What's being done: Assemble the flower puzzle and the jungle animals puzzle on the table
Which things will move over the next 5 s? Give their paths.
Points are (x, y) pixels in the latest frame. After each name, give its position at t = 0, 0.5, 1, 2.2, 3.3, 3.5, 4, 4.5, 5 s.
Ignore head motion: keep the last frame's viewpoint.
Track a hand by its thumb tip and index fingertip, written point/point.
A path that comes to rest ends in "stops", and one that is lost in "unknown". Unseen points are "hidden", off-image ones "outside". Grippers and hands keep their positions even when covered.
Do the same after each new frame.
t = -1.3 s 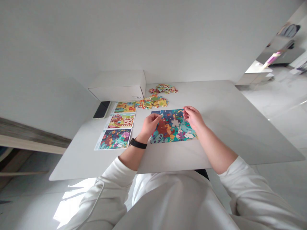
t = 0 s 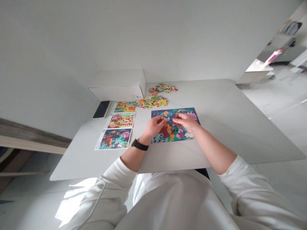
dark blue puzzle piece: (170, 119) (180, 110) (177, 114) (175, 120) (174, 122) (174, 121) hidden hidden hidden
left hand: (170, 119)/(166, 123) (166, 116)/(162, 123) (167, 118)/(164, 123) (172, 132)/(176, 129) (173, 134)/(176, 127) (173, 136)/(175, 125) (170, 128)/(170, 119) (155, 142)/(155, 126) (157, 141)/(159, 129)
right hand: (171, 120)/(174, 119) (179, 113)/(182, 113) (178, 115)/(180, 113) (177, 121)/(176, 120) (176, 124)/(173, 120) (176, 124)/(173, 119) (170, 124)/(170, 116) (182, 125)/(181, 115) (188, 139)/(184, 129)

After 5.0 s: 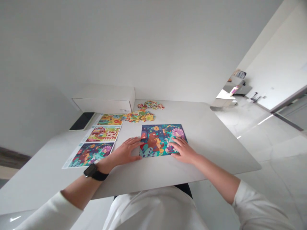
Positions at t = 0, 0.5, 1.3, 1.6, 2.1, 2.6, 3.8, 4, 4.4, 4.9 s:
dark blue flower puzzle: (163, 139) (181, 132) (184, 113) (184, 111) stops
pile of yellow-green jungle puzzle pieces: (138, 117) (138, 117) (138, 117) (138, 117) (138, 117) (138, 117) (136, 120) (141, 121) (147, 121) (151, 121)
left hand: (141, 157)/(145, 144) (164, 146)/(166, 136) (171, 120)/(172, 119) (172, 118)/(173, 117) (171, 117)/(173, 116) (169, 117)/(171, 114) (126, 123)/(130, 117) (132, 124)/(135, 119) (138, 126)/(141, 117) (149, 123)/(146, 113)
right hand: (173, 154)/(168, 144) (192, 143)/(189, 138) (192, 121)/(192, 119) (192, 118)/(191, 116) (192, 117)/(190, 116) (189, 118)/(185, 114) (139, 127)/(136, 115) (145, 127)/(142, 117) (156, 124)/(152, 117) (156, 127)/(155, 116)

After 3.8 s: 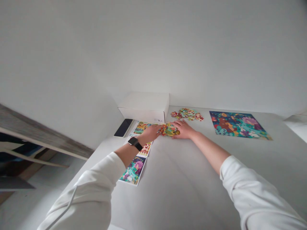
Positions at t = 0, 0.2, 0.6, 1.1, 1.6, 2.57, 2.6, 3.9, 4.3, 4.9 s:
pile of yellow-green jungle puzzle pieces: (169, 130) (174, 132) (182, 132) (188, 133) (191, 135) (196, 140) (197, 141) (194, 143) stops
green puzzle piece: hidden hidden hidden hidden hidden hidden hidden (207, 134) (207, 132) (209, 144)
left hand: (160, 133)/(164, 126) (165, 135)/(169, 128) (172, 137)/(175, 127) (183, 136)/(181, 123) (184, 140)/(184, 126) (185, 137)/(186, 136) (185, 139)/(186, 138) (186, 154)/(186, 155) (186, 154)/(186, 155) (195, 145)/(192, 144)
right hand: (172, 138)/(170, 123) (179, 140)/(176, 127) (192, 139)/(188, 129) (192, 142)/(192, 127) (196, 140)/(193, 131) (216, 130)/(211, 129) (215, 132)/(211, 130) (211, 135)/(208, 130) (207, 134)/(205, 127) (213, 142)/(214, 139)

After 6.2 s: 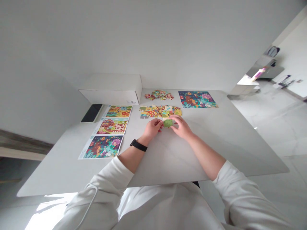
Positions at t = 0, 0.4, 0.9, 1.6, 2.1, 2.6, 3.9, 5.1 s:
green puzzle piece: (168, 123) (171, 123) (178, 124) stops
yellow, green and red puzzle piece: hidden hidden hidden hidden (179, 112) (182, 108) (187, 101) (172, 126)
left hand: (165, 120)/(162, 124) (164, 119)/(162, 122) (164, 119)/(163, 123) (164, 126)/(165, 123) (164, 127)/(167, 126) (163, 128)/(167, 126) (165, 128)/(167, 127) (167, 126)/(166, 129)
right hand: (172, 127)/(168, 118) (175, 126)/(171, 121) (182, 127)/(178, 124) (182, 125)/(178, 121) (181, 116)/(180, 110) (180, 110)/(182, 105) (188, 101)/(190, 101) (174, 124)/(175, 125)

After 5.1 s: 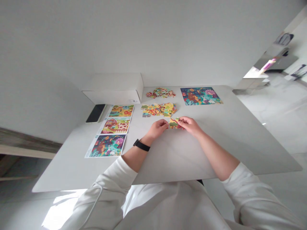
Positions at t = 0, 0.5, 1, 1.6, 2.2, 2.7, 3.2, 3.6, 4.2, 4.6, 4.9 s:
yellow, green and red puzzle piece: (175, 124) (186, 120) (184, 129) stops
left hand: (169, 125)/(168, 127) (170, 128)/(171, 126) (179, 142)/(184, 134) (180, 144)/(184, 135) (180, 144)/(183, 134) (180, 143)/(183, 134) (179, 141)/(183, 133) (170, 128)/(171, 120) (169, 125)/(167, 117) (168, 126)/(167, 118) (167, 127)/(168, 120)
right hand: (176, 122)/(177, 123) (187, 117)/(189, 118) (184, 126)/(185, 124) (185, 126)/(185, 124) (186, 126)/(185, 126) (185, 126)/(184, 125) (183, 127)/(180, 125) (182, 122)/(179, 119) (171, 115)/(168, 109) (173, 114)/(170, 108) (176, 113)/(171, 108)

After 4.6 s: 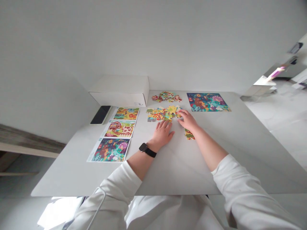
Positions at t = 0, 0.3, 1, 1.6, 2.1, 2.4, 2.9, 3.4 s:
left hand: (173, 132)/(173, 124) (173, 133)/(173, 125) (172, 131)/(169, 122) (161, 125)/(161, 117) (163, 127)/(163, 120) (160, 125)/(161, 118) (165, 126)/(166, 119) (167, 128)/(166, 120)

